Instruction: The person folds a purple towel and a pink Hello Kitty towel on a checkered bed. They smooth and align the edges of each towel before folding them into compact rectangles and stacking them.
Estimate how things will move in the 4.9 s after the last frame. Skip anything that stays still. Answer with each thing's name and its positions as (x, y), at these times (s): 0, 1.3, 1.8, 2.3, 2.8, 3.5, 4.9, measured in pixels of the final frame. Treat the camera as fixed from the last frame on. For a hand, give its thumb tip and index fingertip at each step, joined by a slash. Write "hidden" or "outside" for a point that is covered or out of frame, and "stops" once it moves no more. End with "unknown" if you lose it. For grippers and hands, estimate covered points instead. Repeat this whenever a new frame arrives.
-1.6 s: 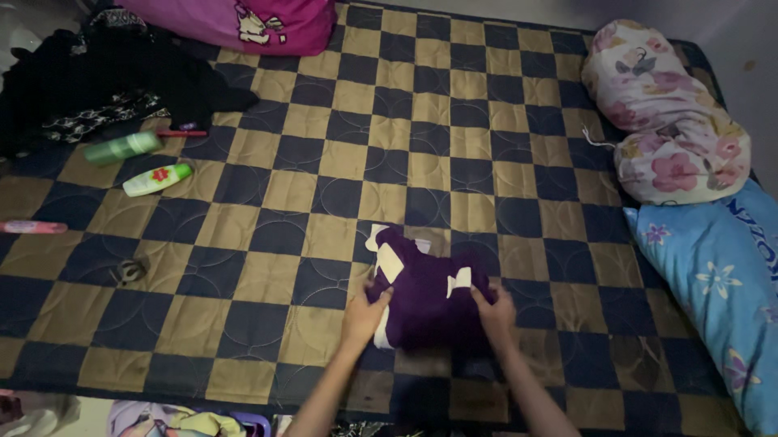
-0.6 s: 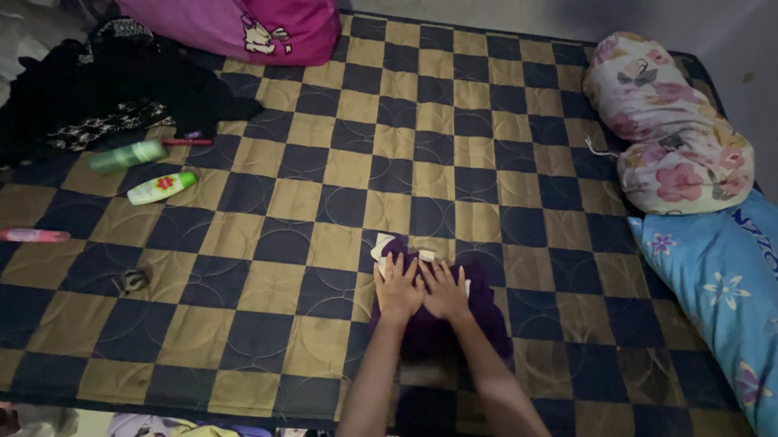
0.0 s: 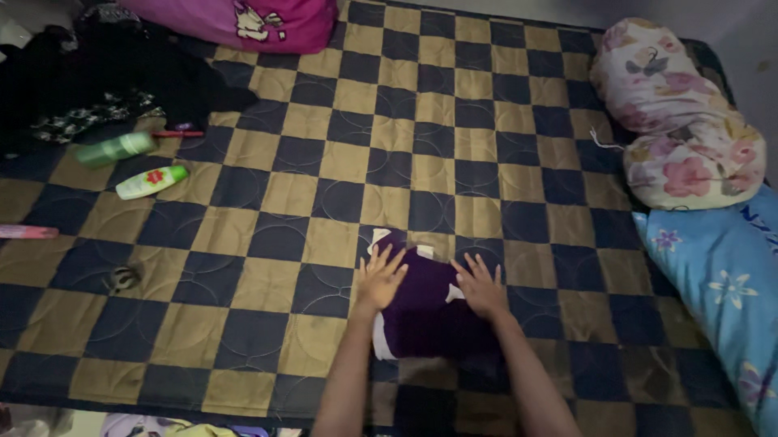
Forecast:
purple towel with white trim: (432, 306) (432, 313) (427, 317) (428, 310) (429, 306) (423, 309) (414, 282)
left hand: (406, 269)/(402, 250) (399, 320)/(390, 309) (364, 333)/(354, 328) (364, 366)/(363, 354) (347, 325)/(354, 320) (401, 304)/(399, 279) (370, 313)/(370, 280)
right hand: (460, 279)/(455, 263) (469, 352)/(475, 335) (442, 347)/(460, 330) (443, 335)/(455, 321) (448, 336)/(458, 320) (403, 313)/(404, 289) (465, 301)/(470, 278)

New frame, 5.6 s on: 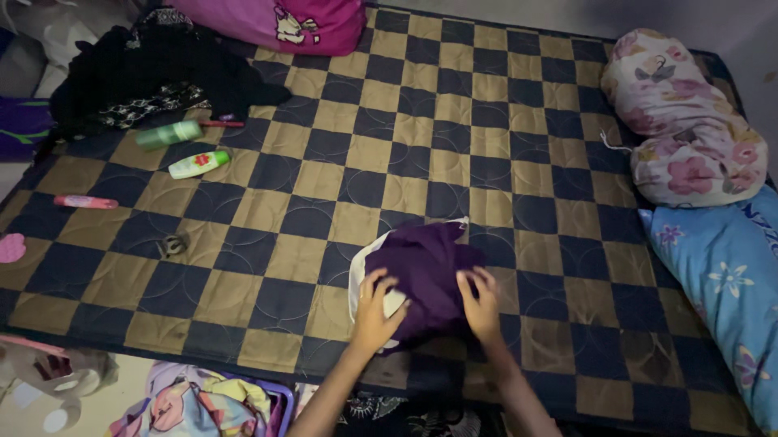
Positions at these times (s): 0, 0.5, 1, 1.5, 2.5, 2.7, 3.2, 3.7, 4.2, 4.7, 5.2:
purple towel with white trim: (421, 282) (418, 287) (422, 292) (413, 295) (416, 293) (416, 293) (429, 300) (427, 304) (415, 306) (500, 301) (609, 312)
left hand: (407, 305)/(394, 280) (408, 307)/(396, 275) (414, 278)/(389, 257) (343, 305)/(342, 300) (397, 291)/(347, 274) (400, 293)/(346, 282) (405, 295)/(394, 293) (395, 302)/(389, 287) (402, 298)/(400, 286) (502, 282)/(484, 272) (616, 285)/(594, 271)
right hand: (459, 278)/(466, 272) (424, 256)/(421, 238) (388, 349)/(385, 348) (414, 289)/(407, 290) (445, 288)/(477, 270) (450, 290)/(485, 278) (447, 307)/(466, 302) (457, 310)/(462, 308) (453, 310)/(477, 315) (556, 309)/(564, 308) (677, 328)/(694, 335)

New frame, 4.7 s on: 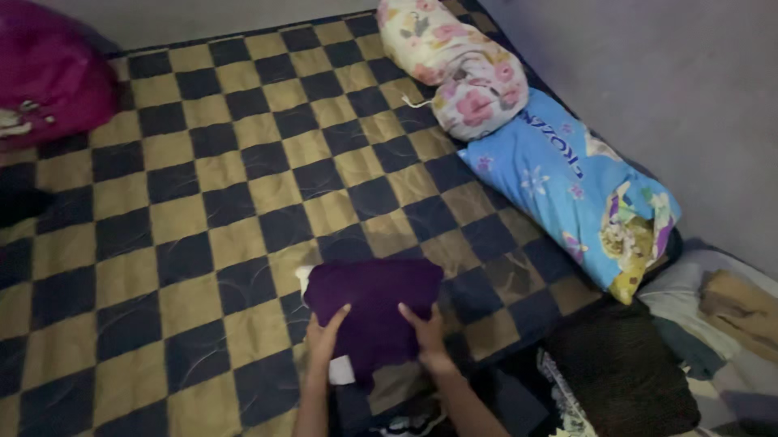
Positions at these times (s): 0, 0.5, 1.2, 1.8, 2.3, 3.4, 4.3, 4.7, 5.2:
purple towel with white trim: (371, 313) (460, 275) (461, 278) (455, 279) (454, 277) (444, 275) stops
left hand: (345, 306)/(333, 301) (436, 260)/(420, 253) (472, 256)/(474, 231) (475, 269)/(452, 231) (462, 294)/(430, 253) (398, 313)/(372, 268) (260, 431)/(212, 384) (230, 432)/(174, 393) (224, 400)/(182, 374)
right hand: (403, 305)/(417, 295) (502, 267)/(521, 263) (473, 254)/(479, 233) (470, 263)/(500, 234) (474, 292)/(511, 265) (454, 299)/(476, 274) (337, 398)/(352, 360) (311, 391)/(322, 355) (308, 371)/(312, 338)

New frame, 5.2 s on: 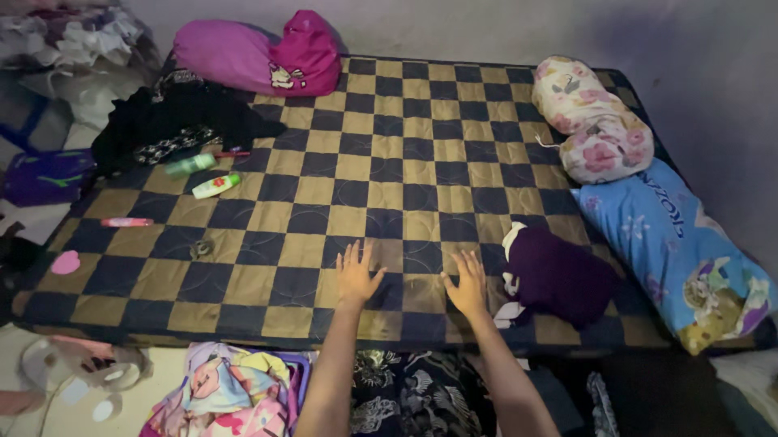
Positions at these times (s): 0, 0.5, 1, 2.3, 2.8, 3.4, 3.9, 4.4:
pink Hello Kitty towel: (229, 422) (229, 422) (229, 422) (229, 422) outside outside outside outside
left hand: (385, 269)/(369, 242) (366, 278)/(351, 255) (288, 323)/(262, 303) outside outside outside outside outside
right hand: (443, 275)/(454, 254) (434, 275)/(440, 252) (367, 290)/(369, 265) outside/(234, 429) outside outside/(218, 434) (206, 415)/(199, 418) (196, 418)/(196, 403)

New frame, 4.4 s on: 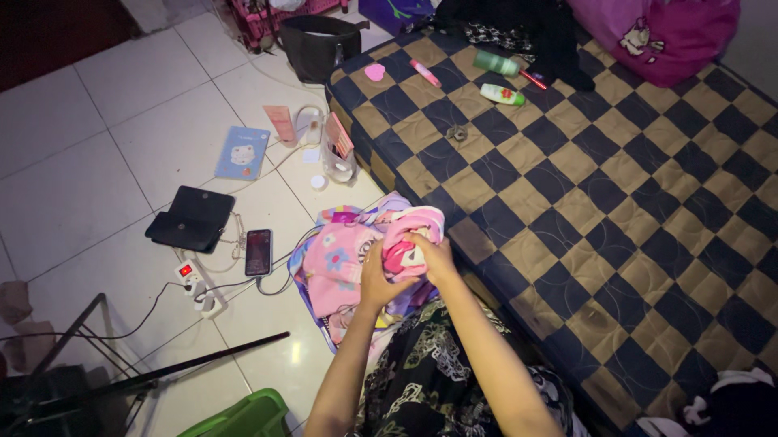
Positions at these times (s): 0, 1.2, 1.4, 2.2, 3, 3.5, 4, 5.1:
pink Hello Kitty towel: (377, 255) (402, 252) (417, 256) (511, 263) (625, 283) (665, 278) (625, 276) (612, 277)
left hand: (413, 281)/(383, 242) (409, 255)/(403, 234) (419, 264)/(411, 236) (500, 266)/(507, 250) (605, 260)/(616, 244) (609, 254)/(645, 237) (582, 266)/(605, 236) (580, 255)/(592, 233)
right hand: (408, 238)/(411, 228) (404, 279)/(423, 230) (418, 267)/(431, 240) (511, 266)/(533, 250) (649, 320)/(681, 310) (703, 318)/(739, 304) (643, 325)/(684, 305) (655, 318)/(676, 301)

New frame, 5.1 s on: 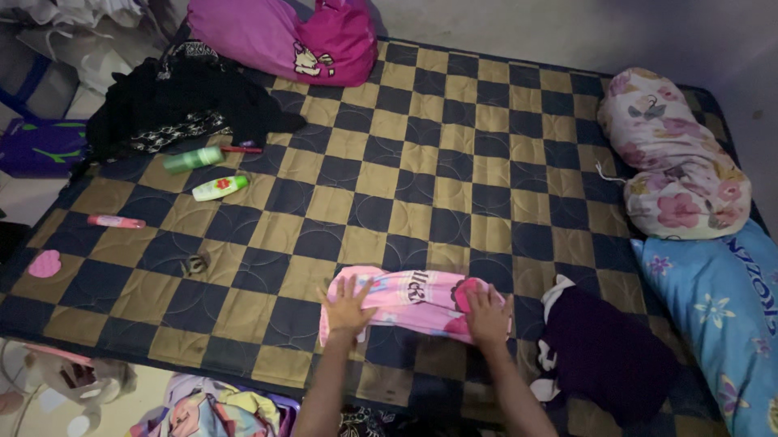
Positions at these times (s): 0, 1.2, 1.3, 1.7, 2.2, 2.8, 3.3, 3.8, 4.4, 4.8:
pink Hello Kitty towel: (415, 303) (398, 303) (399, 304) (394, 305) (396, 317) (397, 322) (423, 312) (446, 301) (433, 290) (449, 220)
left hand: (377, 308)/(371, 280) (439, 314)/(443, 322) (437, 315)/(444, 318) (416, 309)/(422, 311) (399, 318)/(421, 312) (411, 332)/(423, 326) (386, 304)/(385, 289) (350, 274)/(351, 263) (344, 240)/(346, 237) (309, 139)/(307, 126)
right hand: (466, 311)/(467, 285) (464, 306)/(455, 309) (458, 316)/(452, 313) (450, 320)/(444, 313) (467, 325)/(451, 327) (458, 324)/(448, 322) (512, 302)/(511, 296) (580, 282)/(568, 276) (546, 260)/(536, 255) (606, 163)/(596, 150)

